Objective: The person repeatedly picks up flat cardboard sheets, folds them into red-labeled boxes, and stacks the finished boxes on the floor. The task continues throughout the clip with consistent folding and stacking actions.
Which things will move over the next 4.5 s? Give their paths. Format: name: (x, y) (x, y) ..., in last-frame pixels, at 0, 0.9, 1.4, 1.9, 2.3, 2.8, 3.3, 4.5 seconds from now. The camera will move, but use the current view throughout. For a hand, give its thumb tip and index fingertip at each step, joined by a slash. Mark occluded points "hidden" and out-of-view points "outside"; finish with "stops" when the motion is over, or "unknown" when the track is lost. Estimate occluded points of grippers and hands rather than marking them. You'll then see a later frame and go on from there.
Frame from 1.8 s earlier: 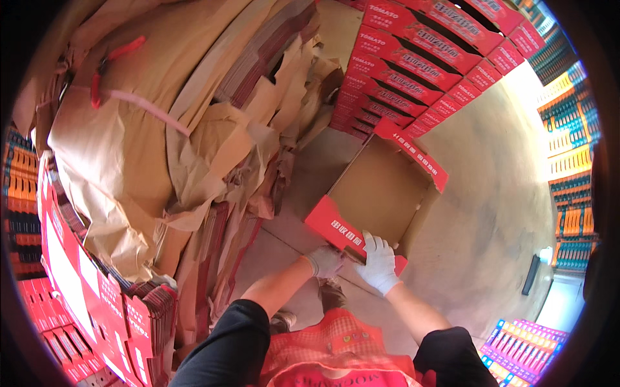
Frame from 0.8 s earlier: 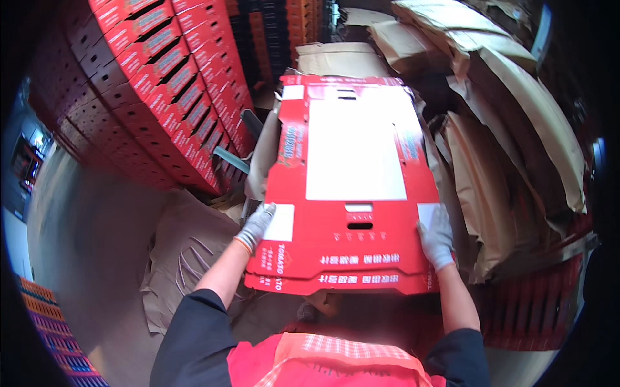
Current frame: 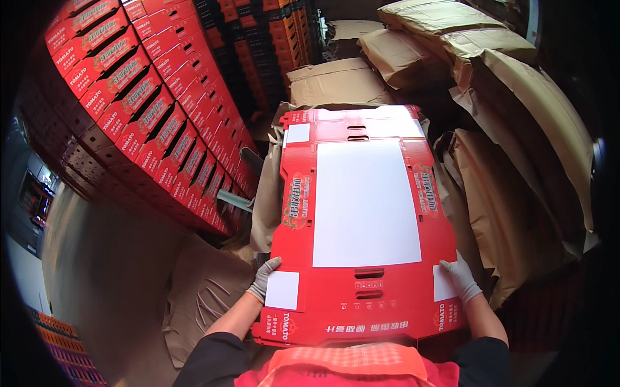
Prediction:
stack of flat cardboard box sheets: (360, 213) (263, 205) (409, 243) (378, 221) (363, 198) (359, 194) (341, 193) (359, 241)
left hand: (278, 256)/(293, 251) (187, 128)/(198, 140) (374, 318)/(393, 276) (373, 349)/(390, 311) (297, 246)/(285, 226) (274, 255)/(280, 252) (253, 248)/(268, 245) (277, 240)/(268, 229)
right hand: (440, 260)/(443, 247) (326, 254)/(335, 239) (372, 309)/(389, 286) (357, 362)/(355, 361) (466, 186)/(480, 189) (461, 169)/(471, 177) (409, 217)/(427, 199) (438, 242)/(452, 221)

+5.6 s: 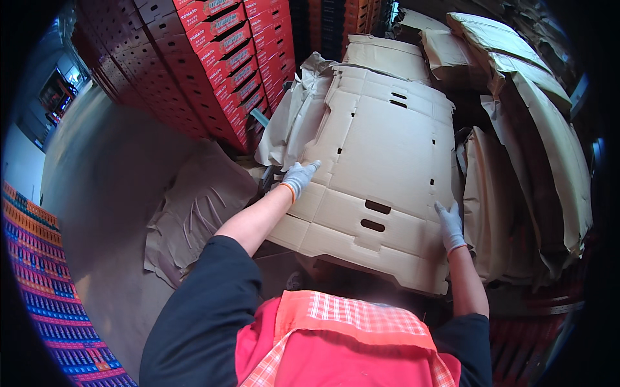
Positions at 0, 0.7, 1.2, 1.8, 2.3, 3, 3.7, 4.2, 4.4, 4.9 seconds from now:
red cardboard tomato box: (380, 160) (384, 172) (383, 175) (381, 203) (397, 184) (345, 170) (343, 171) (332, 174) (352, 164) (421, 156)
left hand: (317, 163)/(298, 166) (372, 195)/(352, 169) (312, 200)/(324, 190) (309, 260)/(321, 239) (330, 195)/(329, 169) (373, 259)/(375, 250) (422, 227)/(427, 159) (431, 162)/(417, 95) (357, 207)/(370, 147) (403, 245)/(431, 183)
right hand: (436, 205)/(454, 200) (386, 215)/(406, 190) (434, 241)/(431, 233) (408, 291)/(408, 274) (443, 227)/(439, 205) (406, 137)/(413, 116) (466, 148)/(469, 160) (403, 146)/(406, 122) (408, 148)/(408, 103) (432, 196)/(425, 195)

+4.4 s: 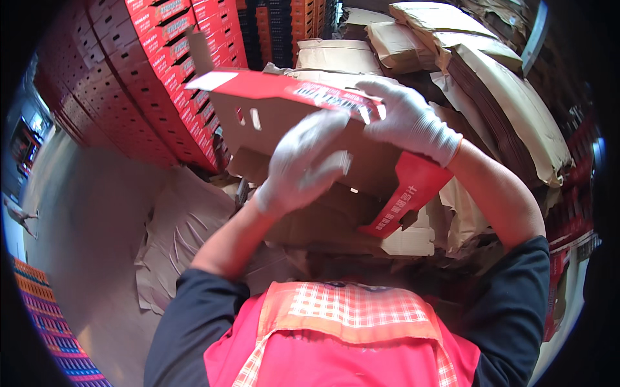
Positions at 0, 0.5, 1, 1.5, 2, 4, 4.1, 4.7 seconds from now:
red cardboard tomato box: (325, 150) (384, 134) (400, 116) (381, 121) (307, 128) (382, 134) (369, 138) (346, 157)
left hand: (339, 181)/(338, 128) (388, 209)/(398, 147) (449, 204)/(406, 120) (416, 205)/(369, 137) (336, 247)/(348, 215) (355, 221)/(365, 225) (365, 225)/(377, 233) (414, 181)/(389, 124)
right hand: (371, 125)/(364, 88) (403, 171)/(397, 172) (419, 156)/(428, 147) (348, 84)/(347, 69) (377, 136)/(380, 132) (437, 144)/(408, 97) (429, 145)/(393, 98) (428, 112)/(439, 98)

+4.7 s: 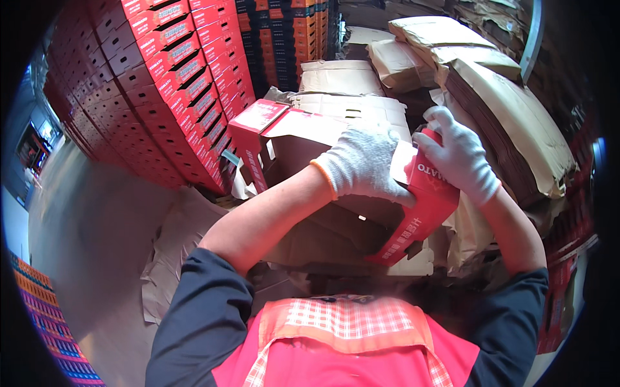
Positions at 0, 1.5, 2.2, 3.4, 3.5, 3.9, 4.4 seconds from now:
red cardboard tomato box: (339, 184) (387, 171) (410, 162) (383, 184) (425, 210) (474, 332) (457, 345)
left hand: (405, 205)/(381, 150) (380, 252)/(397, 186) (447, 258)/(415, 177) (277, 262)/(284, 237) (301, 281)/(311, 252) (371, 348)/(388, 344) (396, 349)/(408, 345)
right hand: (419, 136)/(431, 120) (402, 201)/(397, 206) (424, 190)/(434, 186) (369, 281)/(377, 249) (387, 306)/(411, 276) (413, 368)/(449, 358) (417, 361)/(439, 358)

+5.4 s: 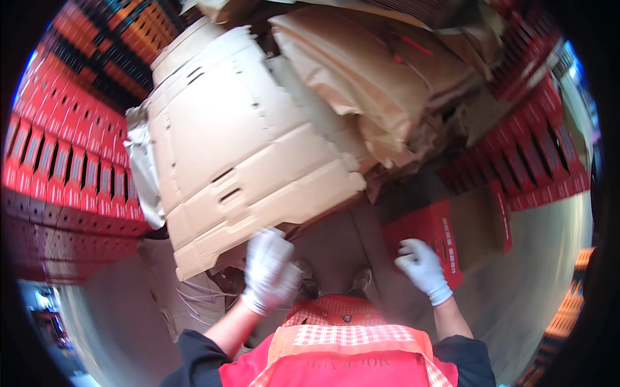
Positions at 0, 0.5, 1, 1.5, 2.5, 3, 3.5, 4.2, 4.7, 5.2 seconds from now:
red cardboard tomato box: (242, 150) (226, 141) (213, 143) (200, 151) (202, 157) (191, 123) (123, 193) (143, 178) (132, 192) (184, 142)
left hand: (291, 268)/(290, 244) (179, 187)/(183, 190) (164, 196)/(171, 188) (167, 226)/(159, 204) (192, 228)/(173, 203) (198, 221)/(202, 203) (220, 245)/(161, 207) (158, 161)/(155, 125) (79, 138)/(88, 103) (152, 318)/(90, 254)
right hand: (399, 263)/(405, 245) (288, 116)/(315, 92) (298, 116)/(299, 117) (303, 100)/(278, 89) (275, 175)/(255, 141) (226, 71)/(213, 46) (110, 117)/(118, 89) (144, 64)/(179, 56) (113, 148)/(118, 119) (228, 71)/(221, 71)

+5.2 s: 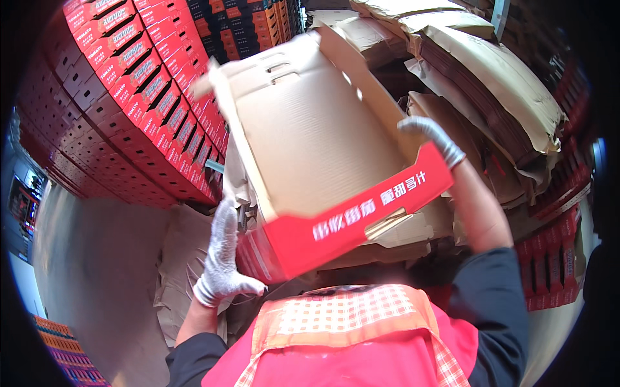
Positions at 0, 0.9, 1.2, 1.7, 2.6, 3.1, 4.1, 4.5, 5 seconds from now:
red cardboard tomato box: (325, 155) (358, 120) (354, 117) (292, 122) (346, 187) (347, 182) (304, 177) (312, 172) (304, 177)
left hand: (275, 292)/(238, 205) (433, 204)/(376, 135) (421, 217)/(390, 155) (380, 266)/(379, 223) (311, 239)/(289, 232) (288, 212)/(282, 193) (386, 200)/(356, 135) (388, 186)/(367, 148) (339, 119)/(317, 88)
right hand: (398, 130)/(388, 125) (385, 154)/(395, 144) (324, 154)/(317, 140) (333, 145)/(333, 139) (402, 218)/(403, 197) (396, 213)/(402, 182) (352, 106)/(358, 80) (390, 114)/(405, 121) (335, 159)/(327, 130)

